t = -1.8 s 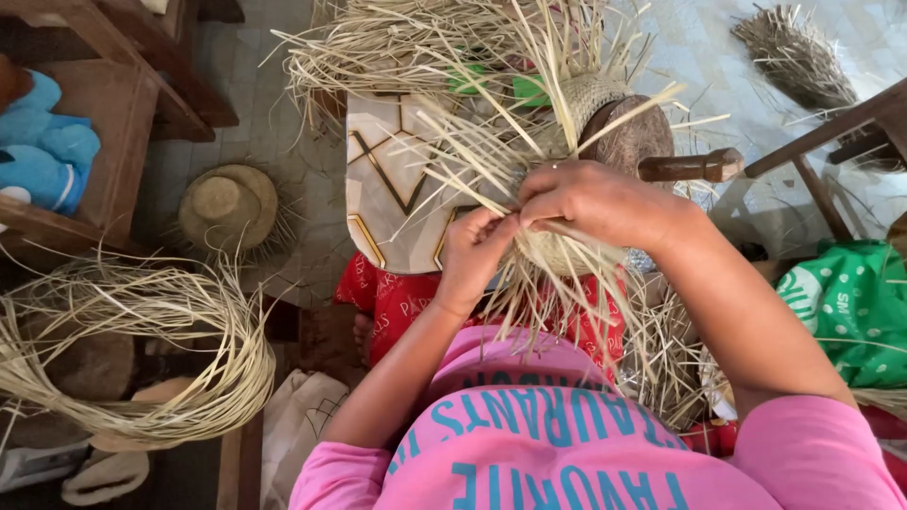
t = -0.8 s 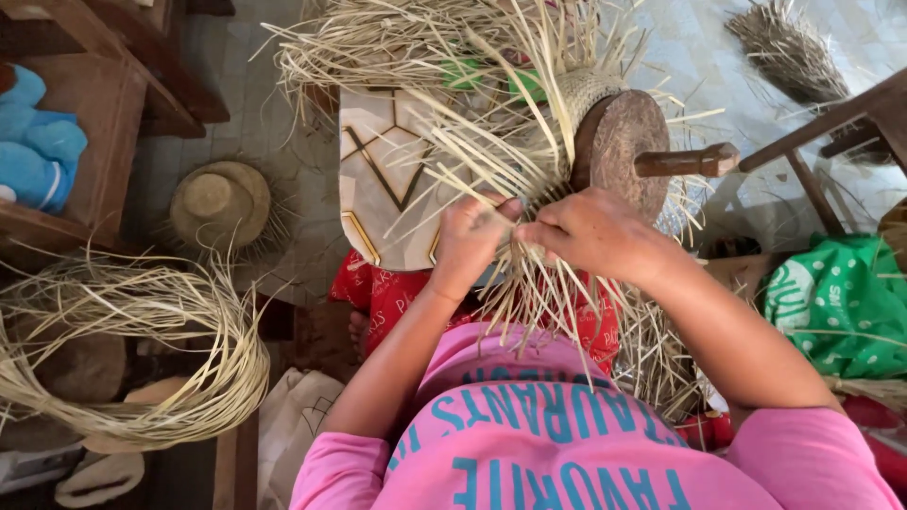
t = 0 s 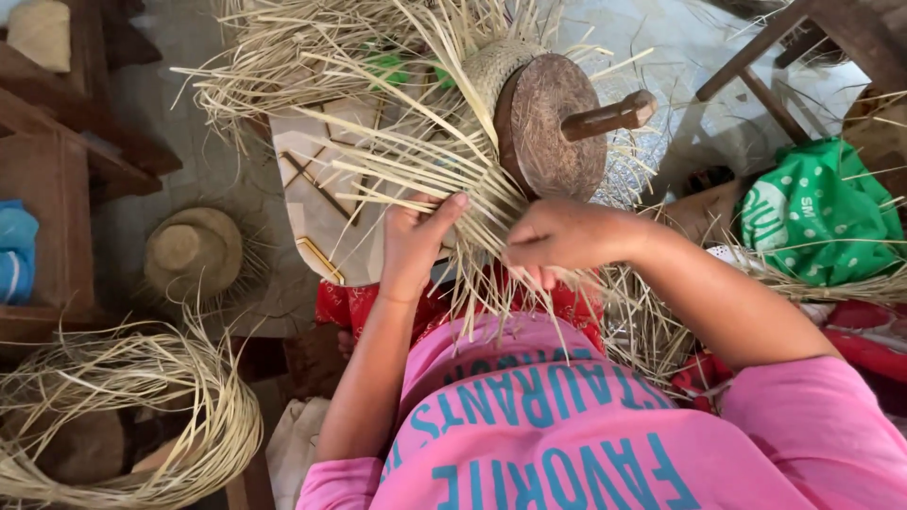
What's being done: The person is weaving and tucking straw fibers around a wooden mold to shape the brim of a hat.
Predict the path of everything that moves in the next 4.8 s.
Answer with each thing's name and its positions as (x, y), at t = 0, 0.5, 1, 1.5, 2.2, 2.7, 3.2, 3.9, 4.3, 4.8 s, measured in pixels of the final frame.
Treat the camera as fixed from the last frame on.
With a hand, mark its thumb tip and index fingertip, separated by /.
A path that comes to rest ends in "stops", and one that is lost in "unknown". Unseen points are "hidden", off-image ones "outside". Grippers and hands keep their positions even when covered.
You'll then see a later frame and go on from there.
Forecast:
partly woven straw hat on wooden mold: (513, 139) (509, 145) (519, 147) (532, 135) (521, 140) (516, 139) (517, 128) (505, 141) (509, 137) (517, 134)
left hand: (464, 192)/(463, 197) (461, 213)/(453, 207) (467, 204)/(460, 206) (570, 261)/(580, 250) (374, 253)/(401, 263) (463, 188)/(467, 185) (480, 196)/(456, 169) (478, 197)/(473, 177) (462, 237)/(449, 230) (466, 206)/(477, 198)
right hand: (506, 255)/(516, 277) (537, 270)/(539, 291) (559, 282)/(563, 303) (576, 278)/(570, 294) (519, 203)/(500, 181) (467, 290)/(455, 290) (527, 175)/(522, 177) (490, 156)/(500, 156) (481, 155)/(493, 152) (474, 157)/(488, 141)

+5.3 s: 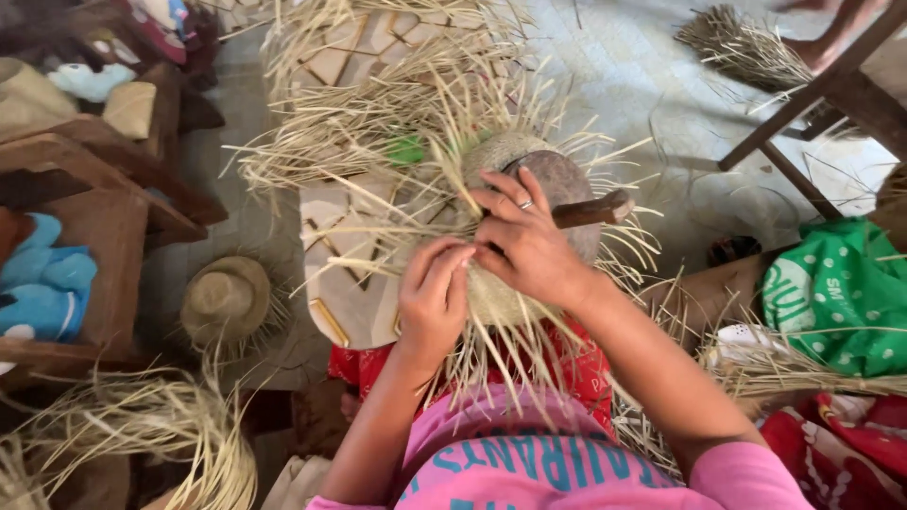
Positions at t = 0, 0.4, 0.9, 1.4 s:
left hand: (464, 257)/(474, 245) (475, 245)/(483, 246) (371, 188)/(382, 190) unknown
right hand: (469, 252)/(482, 241) (478, 258)/(486, 252) (485, 261)/(495, 258) (491, 276)/(500, 274)

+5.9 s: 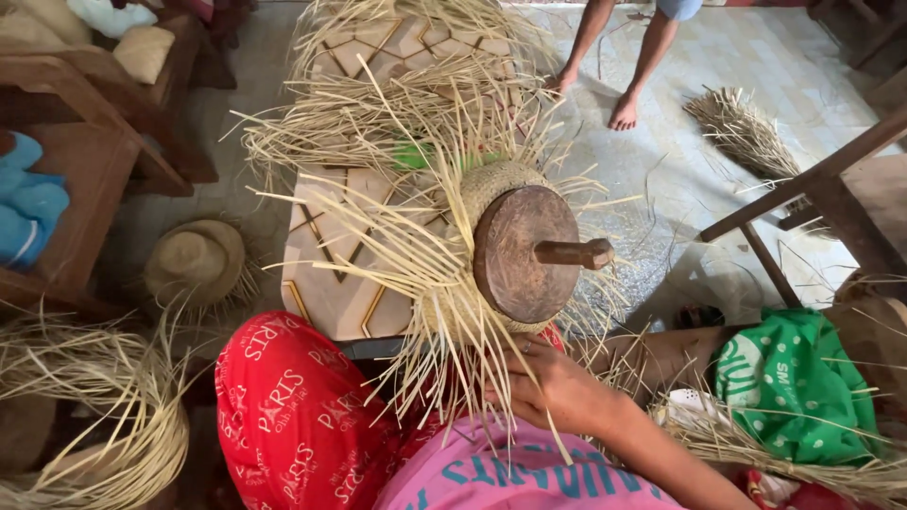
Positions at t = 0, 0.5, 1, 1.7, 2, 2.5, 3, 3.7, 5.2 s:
partly woven straw hat on wooden mold: (489, 258) (478, 265) (491, 255) (464, 255) (481, 257) (485, 247) (488, 238) (487, 239) (468, 243)
right hand: (492, 397)/(491, 380) (495, 401)/(493, 391) (495, 391)/(480, 375) (580, 320)/(580, 297) (549, 295)/(579, 243) (559, 247)/(564, 238) (568, 242)/(568, 228) (595, 284)/(600, 296) (431, 306)/(433, 308)

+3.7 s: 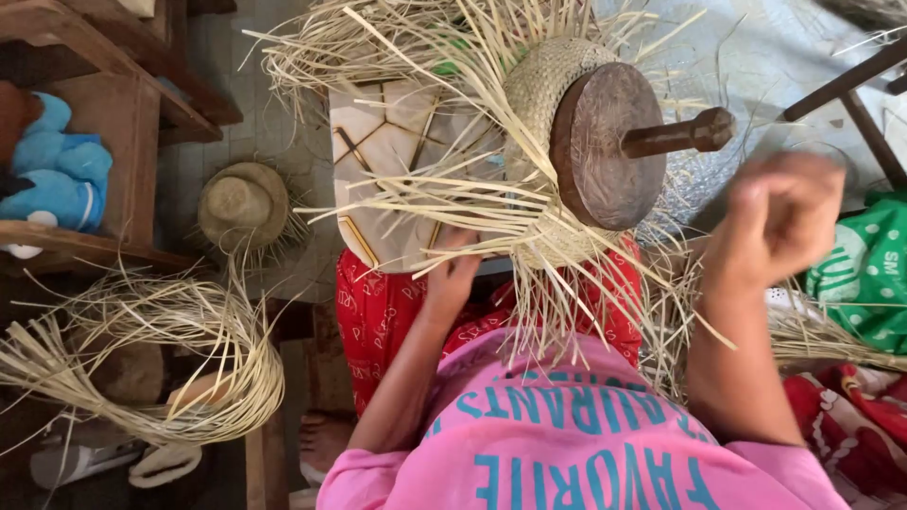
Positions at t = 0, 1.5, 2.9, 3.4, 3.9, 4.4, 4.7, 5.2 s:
left hand: (478, 257)/(478, 231) (529, 237)/(542, 233) (490, 250)/(497, 236) (505, 285)/(514, 264) (518, 291)/(523, 284) (547, 315)/(554, 304) (499, 311)/(509, 302) (465, 312)/(473, 309)
right hand: (750, 177)/(756, 191) (546, 223)/(549, 225) (485, 392)/(491, 388) (528, 390)/(517, 384) (564, 208)/(526, 223) (552, 180)/(571, 202) (541, 178)/(556, 199) (547, 207)/(539, 210)

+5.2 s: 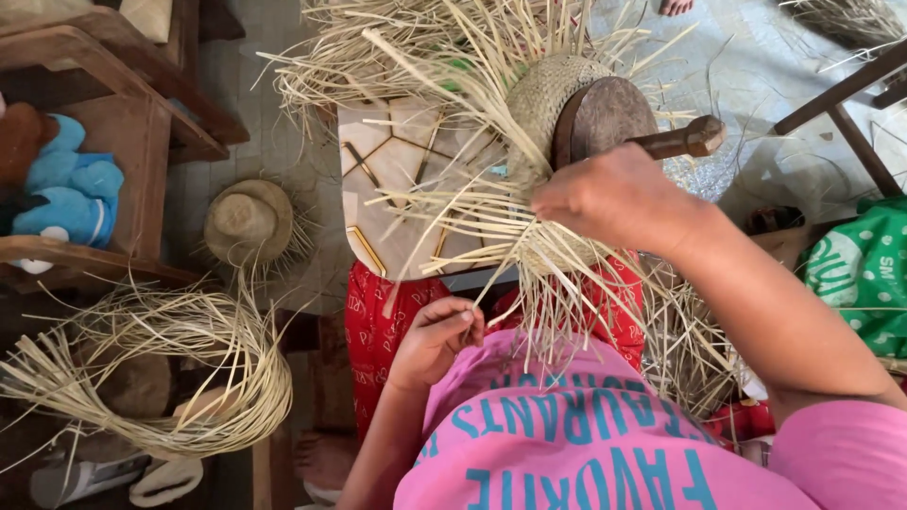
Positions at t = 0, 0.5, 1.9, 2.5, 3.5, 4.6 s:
left hand: (468, 315)/(476, 311) (474, 301)/(479, 290) (542, 242)/(533, 240) (544, 241)/(532, 224) (527, 251)/(515, 245) (531, 241)/(527, 232)
right hand: (546, 208)/(538, 212) (556, 207)/(555, 223) (607, 218)/(594, 199) (565, 217)/(553, 203) (537, 243)/(533, 228) (539, 247)/(530, 242)

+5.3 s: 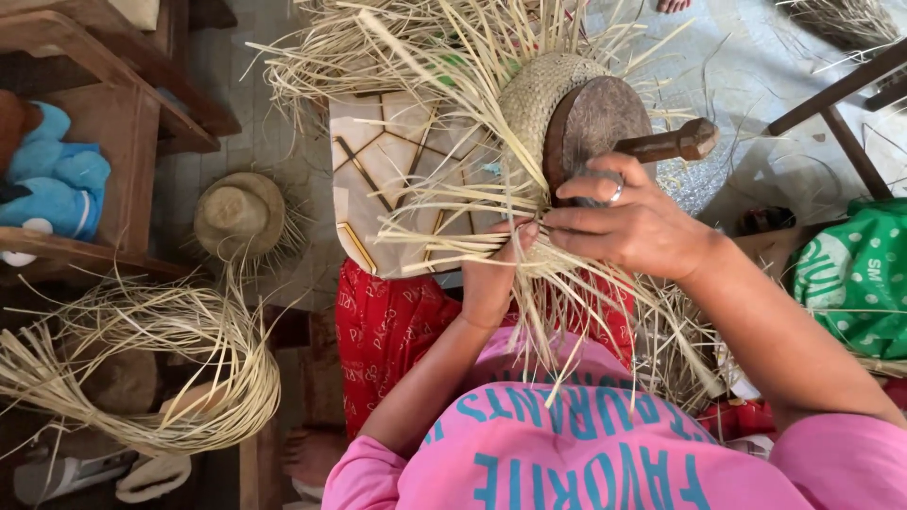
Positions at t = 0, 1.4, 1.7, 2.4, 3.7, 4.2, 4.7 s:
left hand: (536, 233)/(532, 227) (541, 226)/(527, 210) (546, 212)/(519, 201) (532, 214)/(521, 196) (539, 212)/(535, 203) (543, 221)/(536, 200) (536, 211)/(526, 190)
right hand: (556, 243)/(548, 241) (524, 222)/(519, 218) (517, 207)/(522, 197) (522, 204)/(529, 198) (531, 165)/(541, 175) (490, 189)/(489, 194) (541, 195)/(534, 185)

